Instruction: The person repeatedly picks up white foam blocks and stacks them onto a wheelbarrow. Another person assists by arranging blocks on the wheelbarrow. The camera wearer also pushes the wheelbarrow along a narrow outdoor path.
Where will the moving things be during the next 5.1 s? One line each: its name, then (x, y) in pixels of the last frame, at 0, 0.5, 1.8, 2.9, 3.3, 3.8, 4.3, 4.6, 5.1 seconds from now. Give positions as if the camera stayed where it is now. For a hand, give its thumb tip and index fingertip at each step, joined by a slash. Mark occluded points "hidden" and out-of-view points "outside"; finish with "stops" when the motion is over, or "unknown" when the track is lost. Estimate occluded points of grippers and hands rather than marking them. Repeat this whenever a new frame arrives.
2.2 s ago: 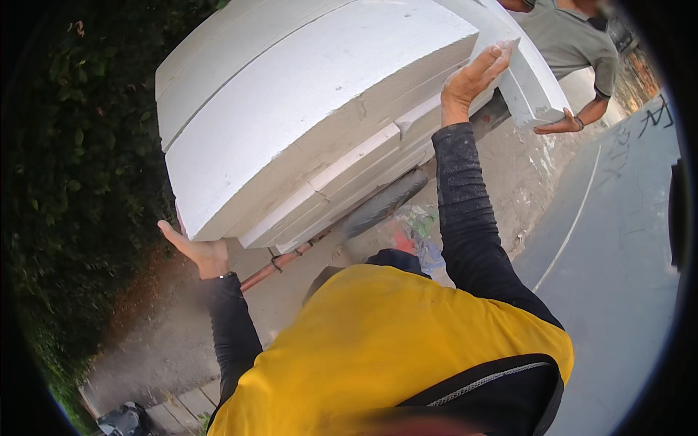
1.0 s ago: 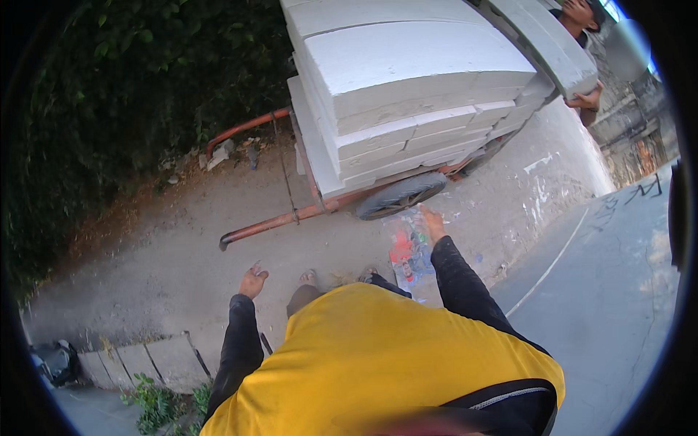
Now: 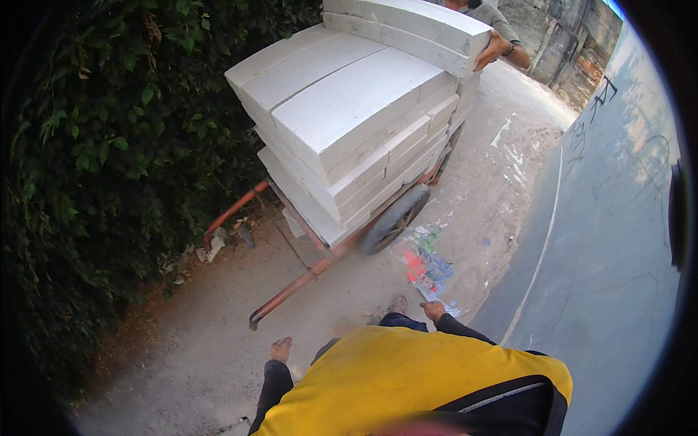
pair of white foam blocks: (406, 29) (406, 29) (406, 29) (328, 105) (337, 117) (321, 101) (324, 102) (328, 117) (328, 105)
left hand: (290, 338)/(289, 339) (299, 334)/(296, 334) (268, 316)/(267, 311) (264, 95)/(255, 98) (265, 96)/(259, 97) (203, 57)/(212, 58) (210, 56)/(228, 53) (211, 58)/(229, 53) (211, 48)/(228, 48)
right hand: (418, 304)/(422, 307) (393, 303)/(399, 299) (404, 244)/(408, 241) (411, 87)/(415, 80) (412, 86)/(410, 83) (401, 99)/(396, 93) (398, 107)/(396, 105) (399, 102)/(406, 98) (386, 69)/(409, 69)

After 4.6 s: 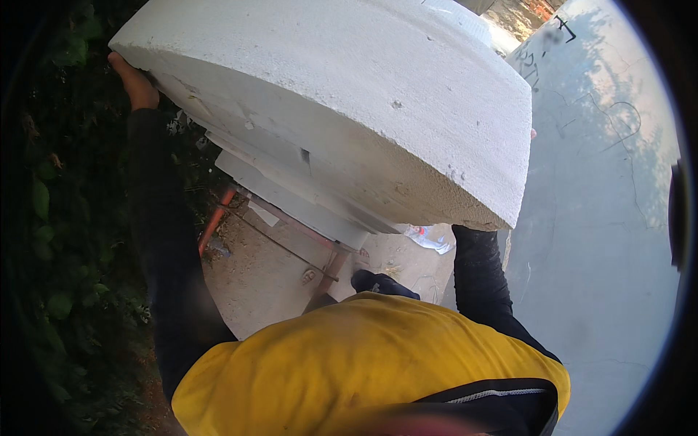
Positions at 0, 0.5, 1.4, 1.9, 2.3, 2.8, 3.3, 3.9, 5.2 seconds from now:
pair of white foam blocks: (338, 109) (336, 91) (327, 92) (347, 90) (332, 95) (333, 96) (319, 84) (366, 98) (321, 85)
left hand: (114, 57)/(141, 38) (111, 41)/(137, 31) (108, 44)/(140, 25) (101, 39)/(136, 22) (107, 45)/(134, 29) (108, 57)/(131, 41) (110, 52)/(133, 37) (108, 55)/(124, 43) (312, 363)/(311, 362)
right hand: (524, 151)/(490, 113) (550, 136)/(516, 91) (544, 175)/(515, 121) (526, 122)/(517, 82) (525, 109)/(488, 84) (529, 84)/(486, 61) (522, 109)/(488, 84) (518, 113)/(485, 86) (466, 200)/(460, 193)

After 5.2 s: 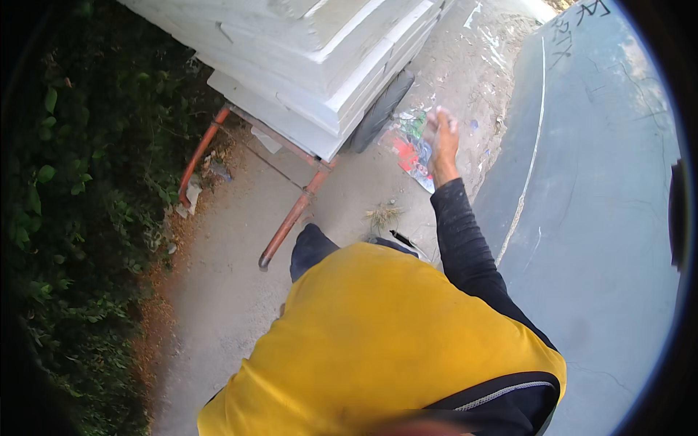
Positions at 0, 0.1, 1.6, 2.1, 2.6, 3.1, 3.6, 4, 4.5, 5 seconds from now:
pair of white foam blocks: (256, 13) (256, 13) (256, 13) outside outside outside outside outside outside outside
left hand: (278, 284)/(279, 284) (302, 291)/(299, 292) (126, 36)/(131, 34) (132, 11)/outside (126, 9)/(124, 13) outside outside outside outside outside
right hand: (442, 102)/(441, 101) (412, 168)/(410, 167) (394, 37)/(430, 7) (306, 76)/(385, 24) (324, 73)/(389, 27) (434, 191)/(443, 183) (456, 184)/(455, 178) (473, 95)/(458, 92) outside outside

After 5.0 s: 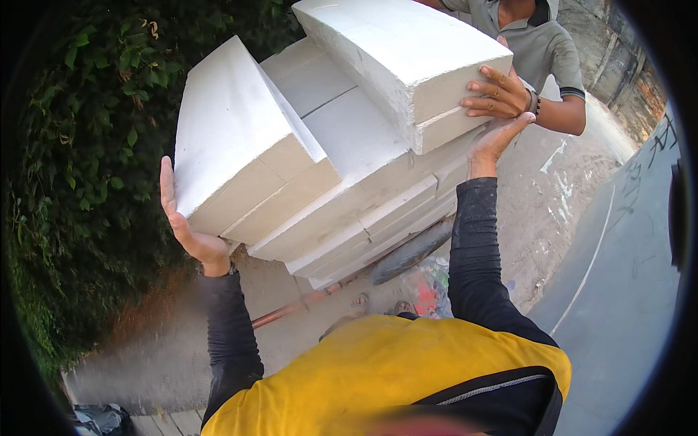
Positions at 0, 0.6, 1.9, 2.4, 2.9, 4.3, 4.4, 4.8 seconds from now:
pair of white foam blocks: (242, 147) (238, 149) (253, 146) (257, 153) (252, 145) (272, 186) stops
pair of white foam blocks: (409, 65) (409, 65) (409, 65) (346, 93) (353, 76) (275, 86) stops
left hand: (169, 215)/(167, 161) (168, 221)/(168, 167) (169, 127)/(188, 112) (182, 114)/(197, 103) (188, 124)/(199, 115) (377, 281)/(376, 279) (379, 287)/(377, 284) (369, 318)/(360, 319)
right hand: (531, 121)/(504, 94) (456, 144)/(443, 129) (481, 128)/(509, 82) (357, 142)/(436, 64) (336, 128)/(379, 57) (475, 305)/(472, 306) (466, 321)/(465, 323) (474, 326)/(472, 330)

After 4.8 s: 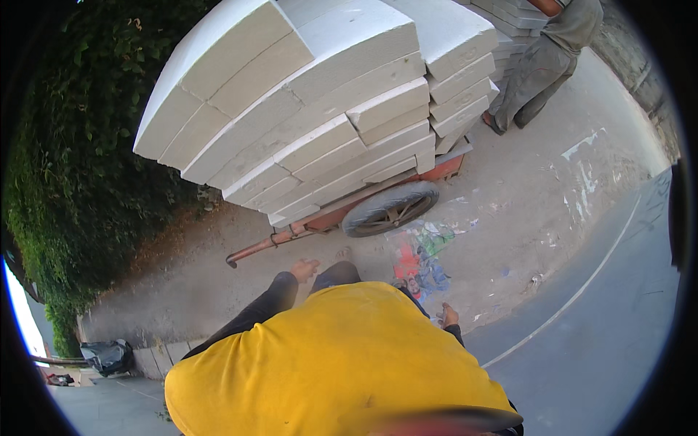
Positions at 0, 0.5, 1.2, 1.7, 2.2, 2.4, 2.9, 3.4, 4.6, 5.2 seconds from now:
left hand: (320, 263)/(317, 264) (330, 261)/(329, 263) (330, 259)/(328, 265) (331, 268)/(330, 271) (332, 278)/(329, 278) (333, 279)/(330, 278) (321, 282)/(321, 282) (299, 289)/(300, 288) (217, 332)/(224, 335) (195, 293)/(197, 291)
right hand: (442, 302)/(442, 306) (460, 244)/(462, 248) (449, 270)/(454, 272) (433, 272)/(437, 275) (439, 293)/(439, 297) (433, 303)/(433, 307) (429, 297)/(431, 299) (437, 285)/(443, 287) (252, 234)/(264, 237) (248, 242)/(257, 244)

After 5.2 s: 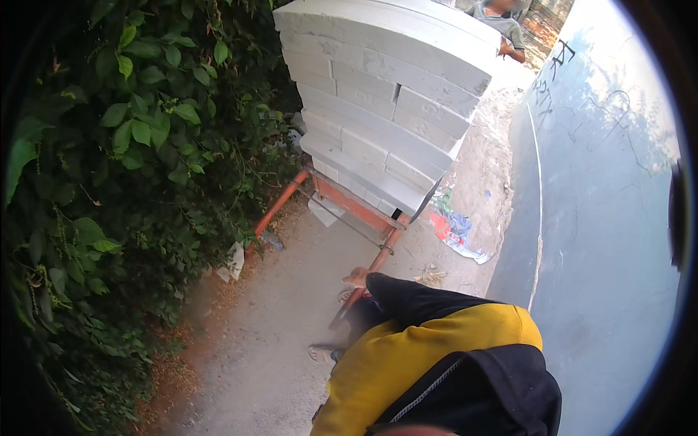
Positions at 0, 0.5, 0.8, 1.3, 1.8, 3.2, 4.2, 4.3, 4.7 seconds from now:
red two-wheeled handcart: (351, 205) (351, 205) (351, 205) (305, 179) (346, 211) (310, 185) (314, 190) stops
left hand: (315, 394)/(305, 394) (244, 410)/(246, 408) (327, 418)/(330, 417) (366, 333)/(381, 340) (349, 328)/(358, 312) (340, 330)/(351, 322) (344, 326)/(354, 323) stops
right hand: (341, 282)/(347, 280) (357, 280)/(349, 275) (319, 262)/(329, 257) (243, 253)/(250, 248) (247, 255)/(258, 241) (244, 256)/(252, 247) stops

